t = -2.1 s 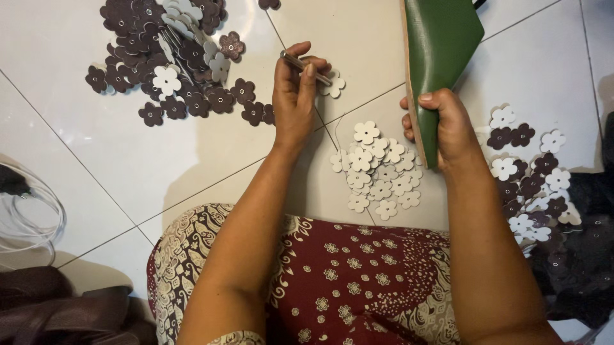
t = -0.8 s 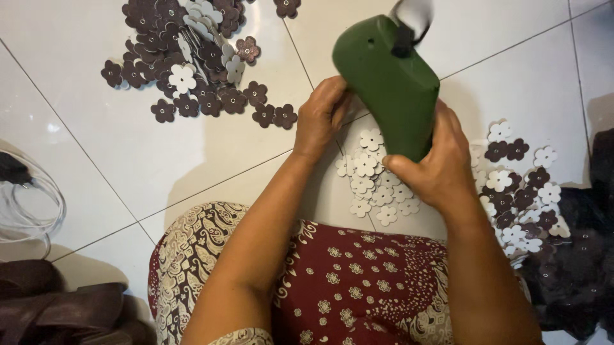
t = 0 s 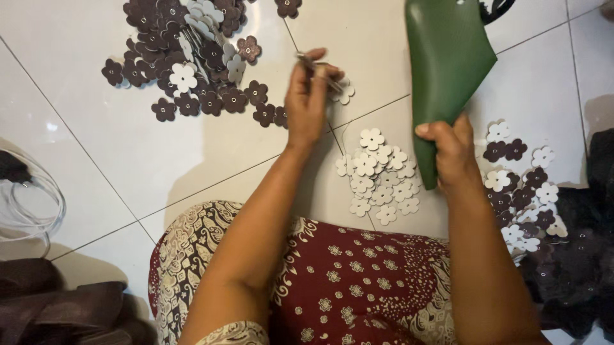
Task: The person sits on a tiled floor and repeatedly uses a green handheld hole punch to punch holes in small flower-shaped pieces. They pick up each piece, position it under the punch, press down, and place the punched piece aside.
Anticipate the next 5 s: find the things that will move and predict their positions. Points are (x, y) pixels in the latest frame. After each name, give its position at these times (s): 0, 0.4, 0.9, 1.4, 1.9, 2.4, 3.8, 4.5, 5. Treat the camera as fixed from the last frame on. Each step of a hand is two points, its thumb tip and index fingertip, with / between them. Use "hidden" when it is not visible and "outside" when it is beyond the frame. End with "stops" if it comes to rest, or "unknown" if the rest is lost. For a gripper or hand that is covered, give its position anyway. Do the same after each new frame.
green shoe last with black strap: (445, 72) (431, 69) (418, 69) (412, 65) (406, 72) (403, 77) (398, 80) stops
metal punch rod: (319, 72) (328, 73) (338, 104) (270, 85) (316, 80) (286, 66) (293, 81) (293, 83) (317, 95)
brown and white flower cutout: (342, 91) (341, 91) (355, 136) (338, 154) stops
brown and white flower cutout: (282, 116) (282, 116) (282, 116) (269, 109) (316, 90) (313, 100) (313, 100) (313, 100) hidden
left hand: (324, 70)/(326, 52) (344, 93)/(328, 74) (347, 123)/(339, 114) (270, 116)/(259, 92) (321, 89)/(313, 80) (296, 65)/(290, 38) (306, 83)/(299, 63) (306, 85)/(298, 63) (319, 107)/(320, 91)
right hand: (426, 127)/(426, 105) (408, 123)/(461, 75) (398, 124)/(450, 73) (391, 122)/(443, 71) (387, 124)/(438, 74) (385, 128)/(435, 78) (381, 133)/(432, 82) stops

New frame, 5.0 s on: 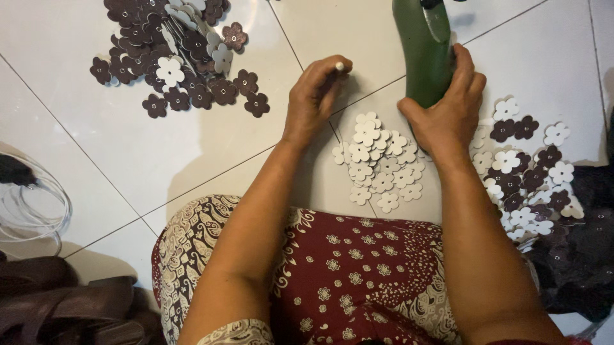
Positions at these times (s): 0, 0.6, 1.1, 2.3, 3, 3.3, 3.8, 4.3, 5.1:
green shoe last with black strap: (424, 46) (382, 77) (389, 65) (473, 50) (471, 55) stops
metal punch rod: (340, 68) hidden hidden (391, 96) (260, 63) (264, 39) (315, 41) (332, 43) (357, 58)
brown and white flower cutout: (245, 81) (245, 81) (245, 81) (245, 81) (275, 82) (291, 58) (348, 67) (351, 69) (357, 68)
left hand: (342, 81)/(343, 63) (344, 79)/(348, 59) (353, 70)/(355, 48) (402, 126)/(386, 112) (263, 88)/(254, 72) (281, 64)/(268, 56) (333, 50)/(323, 40) (347, 60)/(335, 43) (349, 69)/(354, 55)
right hand: (406, 106)/(462, 46) (397, 148)/(423, 69) (403, 138)/(433, 59) (486, 64)/(438, 70) (484, 66)/(438, 72) (483, 67)/(437, 73) stops

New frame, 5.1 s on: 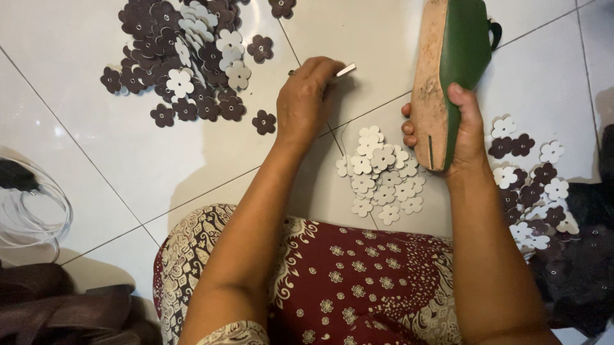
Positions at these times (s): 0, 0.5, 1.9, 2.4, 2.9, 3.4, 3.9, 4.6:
green shoe last with black strap: (450, 75) (449, 78) (446, 76) (438, 77) (400, 82) (426, 69) (420, 65) (419, 65)
metal punch rod: (341, 73) (310, 57) (335, 69) (351, 74) (352, 73) (333, 61) (335, 65) (249, 99)
brown and white flower cutout: (340, 83) (343, 82) (343, 82) (343, 82) (343, 82) (343, 82) (342, 82) (353, 136)
left hand: (332, 84)/(338, 70) (316, 56)/(313, 32) (343, 85)/(343, 67) (346, 90)/(350, 70) (346, 90)/(351, 67) (339, 71)/(339, 56) (346, 88)/(331, 69) (266, 129)/(241, 101)
right hand: (457, 86)/(418, 92) (455, 88)/(417, 91) (442, 94)/(411, 99) (390, 156)/(423, 113) (384, 151)/(428, 92) (394, 137)/(420, 97) (401, 120)/(454, 66) (401, 121)/(456, 67)

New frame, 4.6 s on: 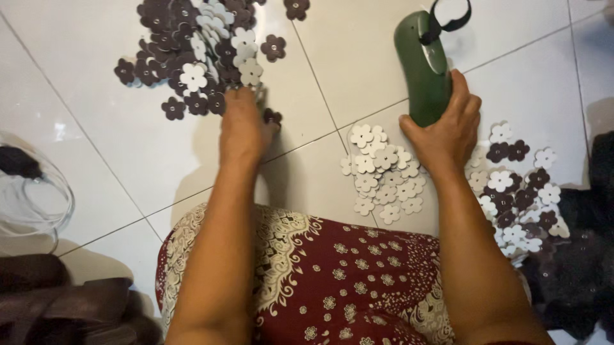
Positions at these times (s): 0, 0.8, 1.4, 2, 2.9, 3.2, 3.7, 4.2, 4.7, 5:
green shoe last with black strap: (424, 70) (423, 69) (421, 69) (421, 71) (418, 67) (383, 92) (382, 90) (428, 70) (424, 72) (423, 72)
metal punch rod: (261, 97) (347, 92) (317, 66) (322, 69) (352, 80) (340, 75) (321, 66) (302, 58) (338, 77) (373, 114)
brown and white flower cutout: (272, 119) (348, 91) (342, 88) (342, 88) (342, 88) (342, 88) (342, 88) (342, 88) (344, 90) (379, 163)
left hand: (276, 126)/(253, 98) (349, 105)/(343, 95) (330, 65)/(321, 51) (335, 70)/(327, 57) (352, 87)/(350, 76) (345, 92)/(347, 71) (348, 93)/(348, 74) (313, 66)/(314, 59) (349, 96)/(337, 90) (378, 144)/(372, 130)
right hand: (405, 122)/(459, 73) (404, 120)/(456, 72) (404, 121)/(456, 71) (404, 122)/(456, 73) (397, 131)/(441, 84) (385, 153)/(418, 89) (387, 152)/(424, 90) (412, 125)/(462, 75) (407, 122)/(460, 74) (408, 123)/(458, 73)

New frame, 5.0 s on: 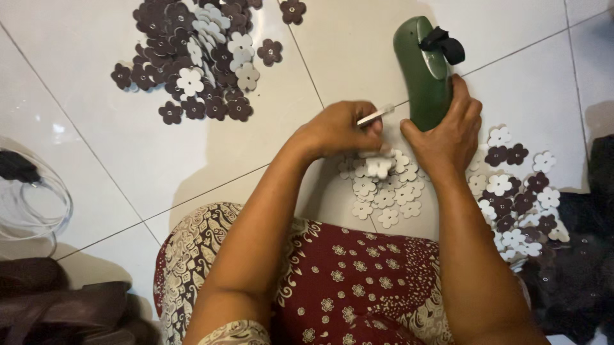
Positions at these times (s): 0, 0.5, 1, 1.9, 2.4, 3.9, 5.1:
green shoe last with black strap: (423, 75) (424, 75) (424, 75) (422, 75) (422, 74) (391, 94) (430, 71)
metal punch rod: (373, 117) (265, 46) (298, 48) (325, 70) (326, 70) hidden (347, 69)
brown and white flower cutout: (379, 166) (371, 176) stops
brown and white flower cutout: (270, 52) (273, 51) (308, 52) (349, 89) (349, 89) hidden (353, 85)
left hand: (378, 147)/(372, 133) (269, 54)/(256, 33) (305, 62)/(301, 46) (338, 67)/(330, 53) (339, 68)/(332, 55) (354, 93)/(358, 72) (354, 94)/(343, 76)
right hand: (408, 126)/(459, 77) (408, 125)/(460, 77) (407, 127)/(458, 78) (407, 125)/(457, 77) (405, 125)/(457, 77) (394, 155)/(432, 87) (410, 123)/(463, 75)

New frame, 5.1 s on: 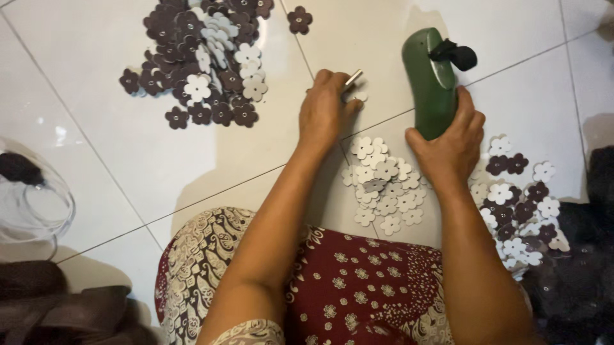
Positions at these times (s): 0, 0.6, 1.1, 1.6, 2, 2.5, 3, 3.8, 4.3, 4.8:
metal punch rod: (351, 80) (364, 73) (293, 11) (346, 95) (325, 82) (327, 84) (327, 83) (354, 91) (356, 90) (302, 80)
brown and white flower cutout: (357, 96) (371, 88) (372, 151) stops
brown and white flower cutout: (299, 20) (299, 20) (304, 25) (359, 105) (347, 101) stops
left hand: (358, 104)/(348, 87) (372, 86)/(369, 76) (313, 26)/(293, 5) (359, 105)/(346, 96) (334, 79)/(325, 59) (339, 83)/(327, 66) (341, 85)/(332, 70) (354, 99)/(353, 86) (356, 98)/(355, 86) (317, 77)/(318, 65)
right hand: (411, 133)/(463, 88) (412, 134)/(465, 88) (412, 135)/(462, 90) (413, 134)/(463, 90) (413, 134)/(463, 89) (411, 134)/(462, 88) (411, 132)/(461, 87) (398, 164)/(426, 107) (398, 157)/(440, 107) (411, 135)/(461, 85)

